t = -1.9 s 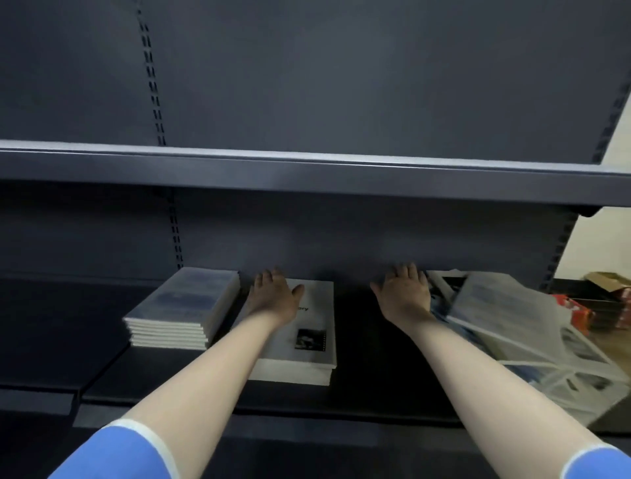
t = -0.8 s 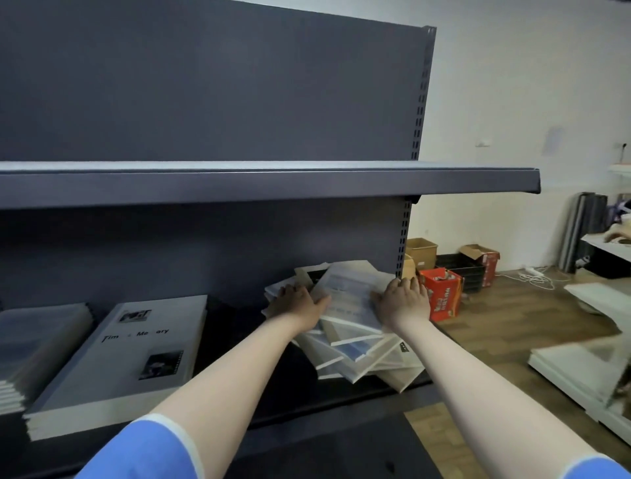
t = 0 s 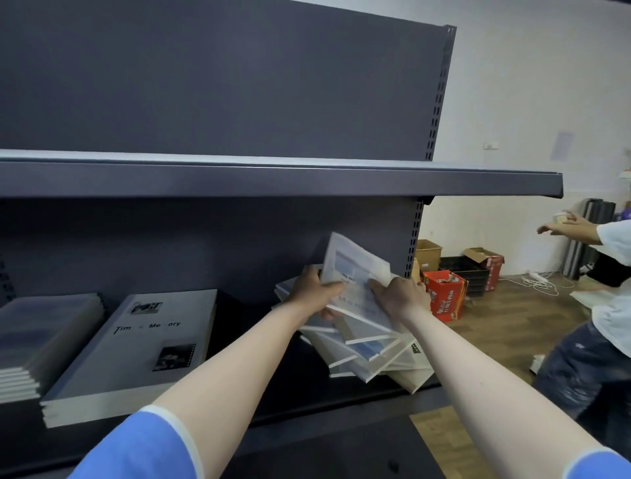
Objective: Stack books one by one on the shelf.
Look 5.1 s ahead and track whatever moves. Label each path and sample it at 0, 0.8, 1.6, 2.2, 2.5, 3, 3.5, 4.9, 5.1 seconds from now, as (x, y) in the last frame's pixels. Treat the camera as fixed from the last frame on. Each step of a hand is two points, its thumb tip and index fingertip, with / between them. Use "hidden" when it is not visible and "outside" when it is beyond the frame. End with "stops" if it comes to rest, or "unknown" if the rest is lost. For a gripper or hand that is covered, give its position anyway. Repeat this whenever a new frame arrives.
small pale blue 'Moment' notebook: (360, 283) (192, 307) outside (2, 344) (10, 336) (20, 327) (14, 327) stops
left hand: (344, 282)/(331, 278) (169, 304)/(165, 308) outside outside outside outside (13, 316)/outside (350, 302)/(306, 299) (350, 304)/(305, 304)
right hand: (371, 276)/(393, 290) (213, 292)/(237, 297) (34, 332)/(74, 331) (34, 323)/(76, 324) (41, 314)/(82, 317) (51, 306)/(89, 310) (106, 295)/(134, 286) (378, 286)/(399, 281) (379, 286)/(405, 283)

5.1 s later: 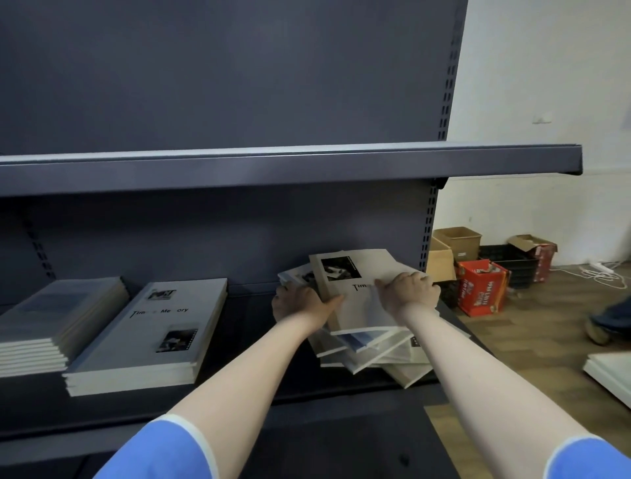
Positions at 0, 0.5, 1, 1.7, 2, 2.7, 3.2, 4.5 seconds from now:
large 'Times Memory' book with tan spine: (365, 289) (365, 289) (362, 290) (355, 296) (307, 284) (133, 347) (144, 340) (157, 320)
left hand: (343, 294)/(302, 294) (349, 296)/(329, 299) (347, 303)/(333, 296) (320, 300)/(316, 287) (266, 281)/(264, 277) (76, 340)/(76, 340) (87, 345)/(84, 346) (113, 320)/(116, 325)
right hand: (379, 276)/(410, 274) (379, 275)/(408, 280) (373, 274)/(397, 277) (371, 275)/(393, 282) (329, 257)/(338, 279) (163, 310)/(199, 307) (175, 308)/(213, 304) (199, 296)/(220, 301)

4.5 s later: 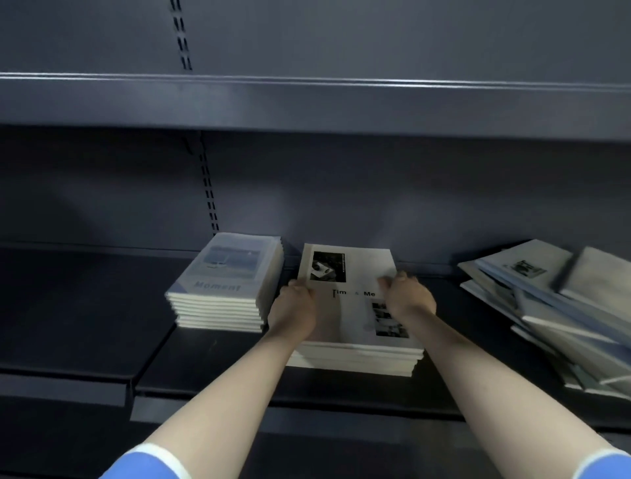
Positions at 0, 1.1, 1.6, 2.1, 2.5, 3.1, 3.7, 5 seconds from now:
small pale blue 'One Day' notebook: (602, 281) (602, 281) (598, 295) (602, 296) (615, 281) (511, 265) (336, 279) (240, 267)
left hand: (304, 288)/(298, 291) (557, 261)/(497, 237) outside/(548, 271) outside/(585, 286) outside/(607, 277) (520, 268)/(494, 266) (315, 277)/(299, 279) (202, 260)/(188, 276)
right hand: (384, 273)/(396, 281) outside outside outside outside (539, 250)/(561, 268) (347, 263)/(360, 255) (262, 249)/(287, 247)

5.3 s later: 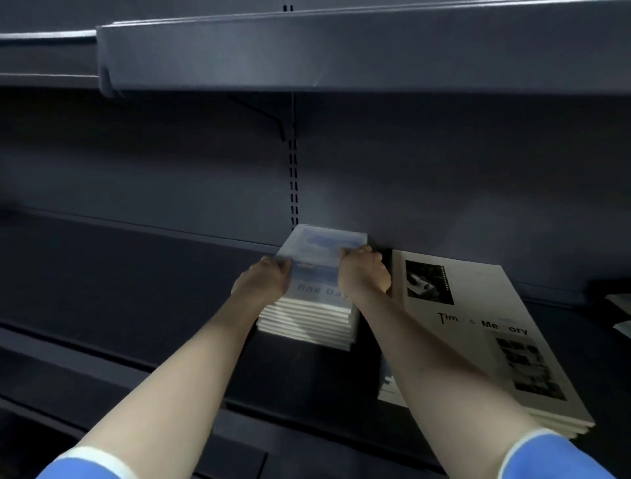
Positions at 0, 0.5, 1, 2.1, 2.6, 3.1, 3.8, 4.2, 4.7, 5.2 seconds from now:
small pale blue 'One Day' notebook: (320, 267) (307, 259) stops
large 'Times Memory' book with blue spine: (622, 303) (622, 303) (622, 303) (622, 303) (624, 325) (620, 329) (512, 296) (447, 303) (427, 313) (429, 310)
left hand: (286, 256)/(274, 270) (301, 256)/(268, 250) (409, 245)/(357, 221) outside outside outside (602, 311)/(531, 280) (480, 311)/(430, 292) (436, 315)/(382, 305) (427, 302)/(385, 302)
right hand: (349, 248)/(371, 252) (364, 244)/(381, 244) (518, 254)/(530, 250) outside outside outside outside (560, 328)/(588, 337) (516, 328)/(544, 330) (520, 317)/(530, 324)

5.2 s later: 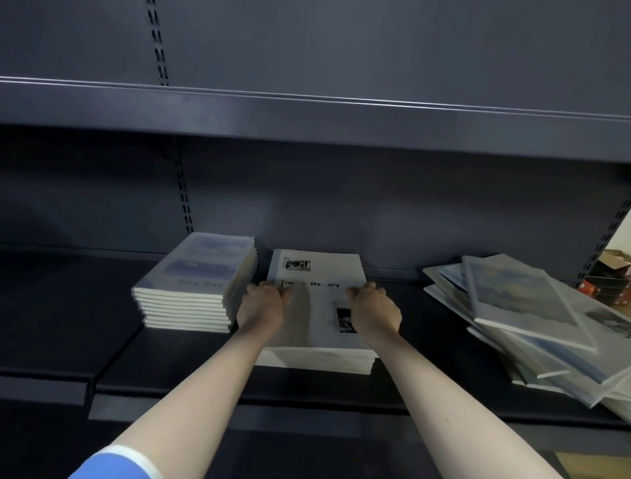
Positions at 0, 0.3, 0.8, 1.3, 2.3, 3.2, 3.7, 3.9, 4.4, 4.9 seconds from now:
small notebook with blue and yellow sky painting: (523, 299) (523, 299) (523, 299) (523, 299) (523, 299) (508, 296) (512, 289) (508, 283) (414, 263) (311, 258)
left hand: (290, 284)/(263, 290) (280, 277)/(265, 283) (279, 274)/(267, 282) (277, 275)/(268, 285) (392, 248)/(360, 239) (514, 302)/(454, 290) (528, 306)/(479, 281) (518, 299)/(477, 283) (409, 271)/(384, 263) (302, 269)/(286, 261)
right hand: (355, 287)/(366, 293) (358, 289)/(366, 287) (360, 287)/(367, 281) (362, 284)/(368, 283) (444, 261)/(459, 252) (552, 295)/(589, 295) (552, 295)/(573, 298) (540, 289)/(551, 298) (429, 264)/(447, 270) (326, 253)/(346, 253)

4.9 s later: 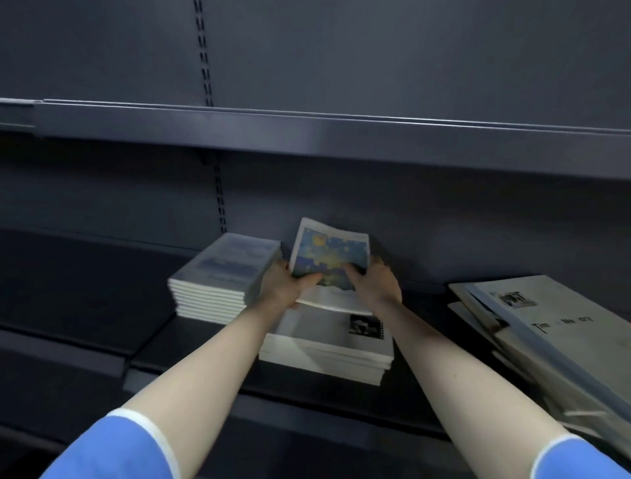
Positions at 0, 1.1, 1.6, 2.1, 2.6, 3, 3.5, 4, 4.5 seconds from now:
small notebook with blue and yellow sky painting: (330, 265) (239, 259) (234, 258) stops
large 'Times Memory' book with blue spine: (567, 327) (567, 327) (567, 327) (567, 327) (567, 327) (567, 327) (567, 327) (610, 349) (591, 351)
left hand: (320, 274)/(306, 266) (217, 258)/(204, 263) (213, 257)/(205, 260) (209, 256)/(199, 260) (251, 247)/(224, 232) (340, 260)/(309, 244) (486, 290)/(440, 268) (570, 330)/(500, 322) (540, 340)/(488, 323)
right hand: (344, 261)/(366, 262) (254, 252)/(277, 253) (253, 253)/(280, 253) (249, 252)/(275, 256) (308, 258)/(327, 257) (409, 268)/(425, 262) (547, 301)/(565, 298) outside (603, 341)/outside

